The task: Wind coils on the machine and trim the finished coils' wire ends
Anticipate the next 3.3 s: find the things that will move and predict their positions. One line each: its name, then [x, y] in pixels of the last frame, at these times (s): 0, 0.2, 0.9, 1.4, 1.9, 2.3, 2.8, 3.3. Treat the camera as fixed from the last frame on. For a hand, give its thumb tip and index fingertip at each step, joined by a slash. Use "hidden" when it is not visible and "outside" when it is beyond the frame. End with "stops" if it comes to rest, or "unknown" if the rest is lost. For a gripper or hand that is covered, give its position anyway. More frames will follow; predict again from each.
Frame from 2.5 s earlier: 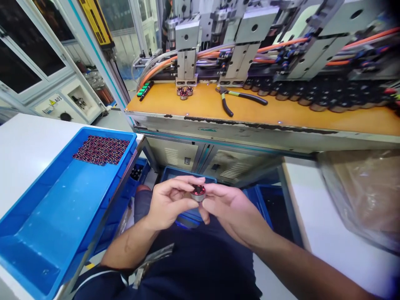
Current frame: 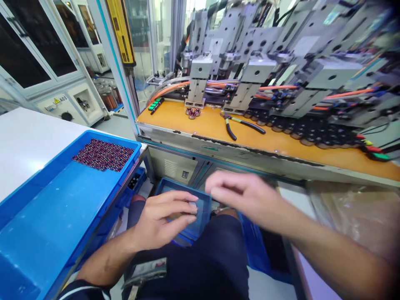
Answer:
red wire wound coil: [189, 207] [185, 197] [179, 193] [187, 198] [185, 198] [185, 199] [190, 206] [189, 206]
green and black wire cutters: [236, 123] [236, 123] [233, 197] [211, 231] [209, 228] [212, 223] [216, 235] [215, 234]
left hand: [193, 218]/[199, 212] [186, 207]/[190, 201] [181, 203]/[183, 196] [188, 209]/[192, 200] [186, 209]/[191, 199] [188, 213]/[189, 205] [188, 219]/[177, 207] [187, 220]/[179, 208]
right hand: [208, 178]/[212, 185] [217, 125]/[233, 112] [232, 210]/[226, 190] [218, 256]/[207, 218] [215, 249]/[203, 216] [215, 241]/[204, 214] [228, 263]/[216, 223] [222, 258]/[210, 221]

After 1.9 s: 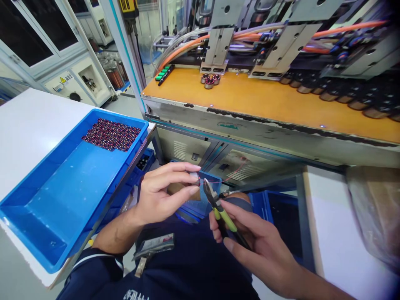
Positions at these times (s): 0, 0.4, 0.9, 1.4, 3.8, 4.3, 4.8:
red wire wound coil: [194, 179] [193, 180] [199, 188] [198, 189] [105, 151] hidden hidden
green and black wire cutters: [220, 213] [225, 207] [231, 223] [226, 219] hidden [242, 81] [245, 80]
red wire wound coil: [211, 79] [211, 79] [211, 79] [211, 79] [211, 79] [201, 79] [178, 87]
left hand: [195, 191]/[200, 181] [196, 196]/[198, 188] [195, 201]/[183, 189] [194, 202]/[186, 190] [114, 147]/[107, 138] [208, 73]/[200, 69] [193, 86]/[174, 64]
right hand: [225, 234]/[214, 200] [225, 226]/[214, 197] [238, 249]/[230, 209] [233, 242]/[222, 206] unknown

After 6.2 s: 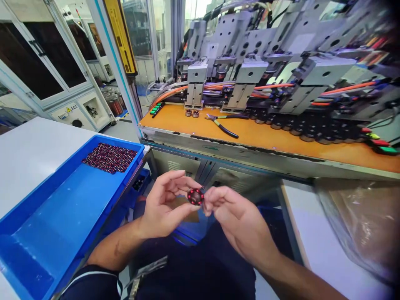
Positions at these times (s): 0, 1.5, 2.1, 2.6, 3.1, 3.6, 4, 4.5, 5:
red wire wound coil: [196, 197] [199, 214] [201, 220] [200, 226] [201, 226] [202, 227] [206, 220] [205, 212] [207, 220]
left hand: [200, 211]/[187, 174] [202, 227]/[205, 203] [203, 240]/[206, 208] [205, 261]/[209, 215] [201, 260]/[206, 219] [202, 252]/[208, 220] [206, 245]/[208, 207] [199, 240]/[195, 223] [201, 224]/[206, 218]
right hand: [207, 206]/[207, 208] [209, 199]/[219, 213] [210, 213]/[216, 228] [211, 223]/[219, 241] [226, 223]/[216, 217] [217, 228]/[212, 229] [218, 219]/[214, 221] [217, 214]/[212, 219] [219, 222]/[215, 226]

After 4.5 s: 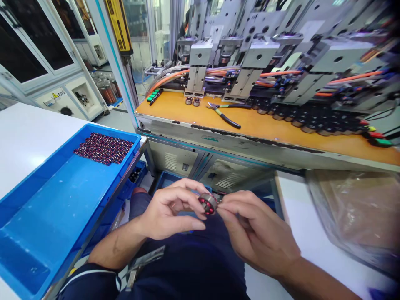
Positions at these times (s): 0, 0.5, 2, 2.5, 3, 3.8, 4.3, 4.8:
red wire wound coil: [208, 204] [210, 212] [200, 212] [194, 198] [203, 208] [198, 194] [214, 190] [204, 194]
left hand: [205, 233]/[201, 216] [208, 217]/[210, 210] [185, 213]/[206, 199] [189, 223]/[187, 202] [194, 216]/[205, 209] [200, 212]/[193, 192] [182, 172]/[181, 165] [211, 207]/[215, 188]
right hand: [224, 206]/[219, 212] [226, 215]/[222, 219] unknown

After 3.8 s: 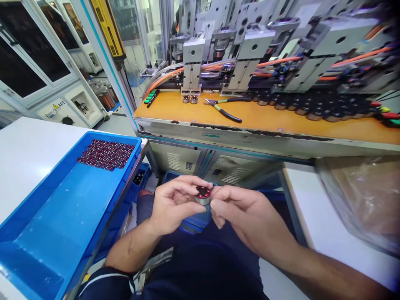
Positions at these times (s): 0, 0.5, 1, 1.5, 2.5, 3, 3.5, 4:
green and black wire cutters: [223, 107] [223, 107] [223, 107] [223, 107] [218, 107] [242, 160] [217, 214] [216, 213]
red wire wound coil: [202, 195] [219, 189] [209, 195] [200, 192] [180, 185] [177, 179] [184, 180] [184, 181]
left hand: [206, 214]/[197, 194] [185, 174]/[183, 166] [217, 208]/[220, 188] [205, 200]/[211, 190] [182, 195]/[187, 190] [181, 187]/[184, 182] [188, 189]/[191, 184] [187, 191]/[191, 185]
right hand: [208, 201]/[214, 217] [220, 188]/[220, 186] [217, 211]/[217, 201] [253, 183]/[250, 190] [212, 108]/[220, 106] [239, 170]/[232, 150] [220, 238]/[207, 202] [220, 235]/[207, 202]

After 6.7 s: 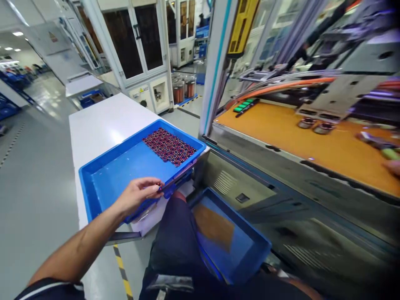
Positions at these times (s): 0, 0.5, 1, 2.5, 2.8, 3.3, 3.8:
red wire wound coil: [159, 187] [165, 165] [165, 155] hidden hidden hidden hidden
copper wire wound coil: [307, 123] [307, 123] [307, 123] [281, 131] [297, 223] [304, 262] [308, 272]
left hand: [162, 189]/[162, 184] [169, 164]/[168, 162] [174, 156]/[171, 147] [311, 142]/[295, 107] [300, 242]/[316, 200] outside/[336, 240] outside/[349, 255]

